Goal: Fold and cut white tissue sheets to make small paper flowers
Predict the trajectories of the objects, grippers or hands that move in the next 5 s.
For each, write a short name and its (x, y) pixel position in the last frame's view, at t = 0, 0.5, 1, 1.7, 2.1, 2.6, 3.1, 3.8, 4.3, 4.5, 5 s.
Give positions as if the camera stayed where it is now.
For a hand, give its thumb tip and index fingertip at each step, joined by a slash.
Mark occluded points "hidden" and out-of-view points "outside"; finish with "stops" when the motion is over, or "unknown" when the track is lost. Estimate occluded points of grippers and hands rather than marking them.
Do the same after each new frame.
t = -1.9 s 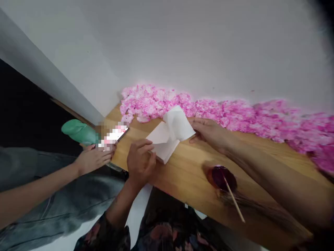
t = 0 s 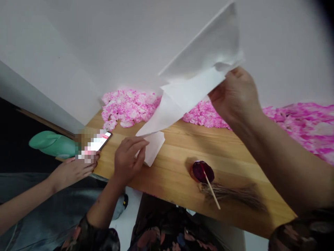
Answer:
white tissue sheet: (204, 59) (238, 92) (265, 118) (230, 147) (230, 147) (230, 147) (230, 147) (230, 147) (230, 147) (228, 147) (239, 144)
left hand: (141, 151)/(148, 147) (156, 146)/(158, 133) (146, 133)/(150, 128) (115, 148)/(117, 134) (159, 154)/(166, 140) (137, 130)/(136, 132) (154, 143)/(157, 141) (146, 151)/(148, 143) (152, 144)/(150, 137) (186, 152)/(188, 144) (204, 150)/(213, 154)

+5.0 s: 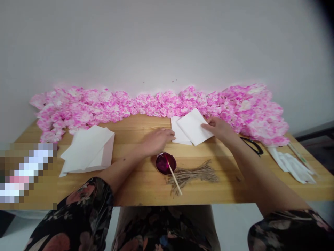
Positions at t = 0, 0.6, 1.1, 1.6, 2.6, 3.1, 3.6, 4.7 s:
white tissue sheet: (195, 127) (193, 109) (159, 124) (141, 132) (123, 130) (102, 146) stops
white tissue sheet: (178, 134) (178, 134) (178, 134) (178, 134) (178, 134) (178, 134) (176, 134) (167, 134)
left hand: (168, 140)/(177, 141) (169, 129)/(174, 124) (157, 125)/(155, 116) (129, 132)/(125, 115) (101, 132)/(103, 102) (92, 134)/(86, 111) (151, 133)/(159, 134) (104, 139)/(114, 129)
right hand: (202, 125)/(205, 125) (202, 113)/(201, 107) (188, 123)/(192, 125) (190, 125)/(188, 124) (198, 124)/(197, 121) (197, 124)/(195, 117) (196, 127)/(194, 114) (194, 125)/(190, 120)

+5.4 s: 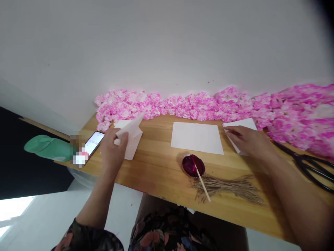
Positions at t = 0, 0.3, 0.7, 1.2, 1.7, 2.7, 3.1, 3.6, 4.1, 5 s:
white tissue sheet: (197, 137) (197, 137) (197, 137) (198, 141) (201, 131) (199, 135) (201, 135) (200, 135) (200, 135) hidden
white tissue sheet: (240, 132) (240, 132) (240, 132) (240, 132) (240, 132) (240, 132) (240, 132) (240, 132) (246, 133) (209, 129)
left hand: (127, 134)/(126, 134) (111, 137)/(99, 126) (179, 135)/(183, 132) (181, 128)/(179, 126) (192, 123)/(193, 123) (191, 127)/(193, 126) (189, 119)/(191, 115) (191, 126)/(191, 122) (189, 125)/(191, 123) (204, 129)/(204, 131)
right hand: (227, 132)/(224, 128) (228, 132)/(224, 129) (228, 131)/(223, 129) (217, 129)/(218, 130) (221, 117)/(219, 110) (213, 127)/(212, 129) (216, 125)/(214, 128) (229, 121)/(226, 121) (242, 143)/(244, 143) (208, 134)/(203, 134)

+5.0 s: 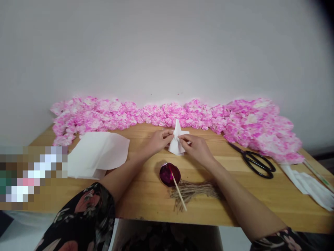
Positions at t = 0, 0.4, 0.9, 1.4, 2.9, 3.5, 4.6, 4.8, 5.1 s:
white tissue sheet: hidden hidden hidden (173, 137) (167, 139) (164, 141) (167, 138) (168, 136) (169, 134)
white tissue sheet: (180, 137) (188, 132) (184, 136) (202, 139) (199, 143) (197, 145) stops
folded white tissue square: (175, 139) (171, 135) (148, 135) (136, 136) stops
left hand: (177, 136)/(177, 138) (167, 130)/(166, 132) (140, 132)/(140, 133) (165, 146)/(167, 146) (154, 143)/(154, 145) (158, 128)/(159, 131) (165, 132)/(163, 133) (165, 129)/(163, 131) (164, 127)/(165, 130)
right hand: (181, 141)/(176, 141) (194, 132)/(194, 135) (202, 132)/(201, 136) (214, 137)/(217, 141) (213, 136)/(212, 135) (168, 132)/(160, 126) (165, 131)/(166, 132) (167, 129)/(167, 131) (169, 128)/(169, 130)

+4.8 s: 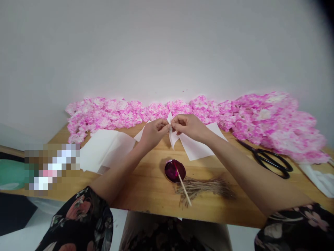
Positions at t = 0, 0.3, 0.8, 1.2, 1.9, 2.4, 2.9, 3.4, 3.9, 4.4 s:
white tissue sheet: (172, 132) (174, 131) (176, 130) (185, 125) (207, 139) stops
left hand: (170, 126)/(168, 128) (169, 124)/(170, 127) (174, 127)/(171, 123) (182, 116)/(178, 118) (187, 139)/(181, 125) (186, 138)/(182, 124) (184, 136)/(183, 126) stops
right hand: (172, 126)/(172, 128) (174, 124)/(174, 127) (176, 120)/(177, 122) (187, 114)/(186, 105) (221, 128)/(217, 126) (221, 129)/(217, 126) (225, 127)/(222, 130) (231, 134)/(236, 141) (228, 143)/(233, 145) (233, 143)/(235, 146)

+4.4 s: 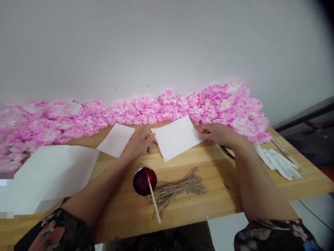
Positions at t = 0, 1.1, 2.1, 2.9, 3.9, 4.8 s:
white tissue sheet: (176, 138) (177, 138) (178, 136) (179, 144) stops
white tissue sheet: hidden (178, 139) (177, 137) (177, 144) stops
left hand: (155, 134)/(154, 125) (152, 132)/(152, 125) (167, 128)/(171, 121) (177, 123)/(176, 124) (179, 126)/(178, 124) (184, 124)/(176, 127)
right hand: (202, 135)/(204, 138) (194, 129)/(198, 130) (191, 125)/(191, 115) (189, 125)/(191, 118) (189, 123)/(189, 127) (191, 122)/(187, 123)

